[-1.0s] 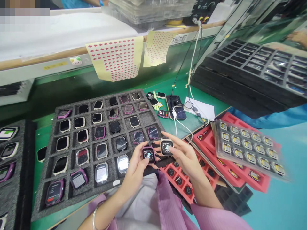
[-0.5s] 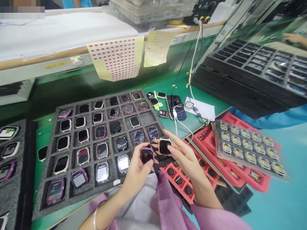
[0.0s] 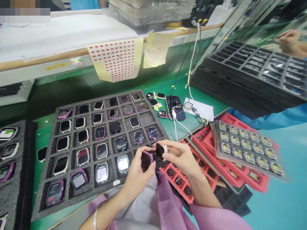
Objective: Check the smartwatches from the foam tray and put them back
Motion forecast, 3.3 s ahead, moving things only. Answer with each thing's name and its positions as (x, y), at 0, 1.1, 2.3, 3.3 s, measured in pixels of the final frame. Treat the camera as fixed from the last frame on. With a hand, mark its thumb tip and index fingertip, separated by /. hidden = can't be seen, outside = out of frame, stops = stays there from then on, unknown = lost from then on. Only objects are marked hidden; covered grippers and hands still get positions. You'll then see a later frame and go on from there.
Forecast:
right hand: (163, 155)/(158, 142) (162, 159)/(158, 144) (164, 148)/(158, 135) (165, 147)/(160, 131)

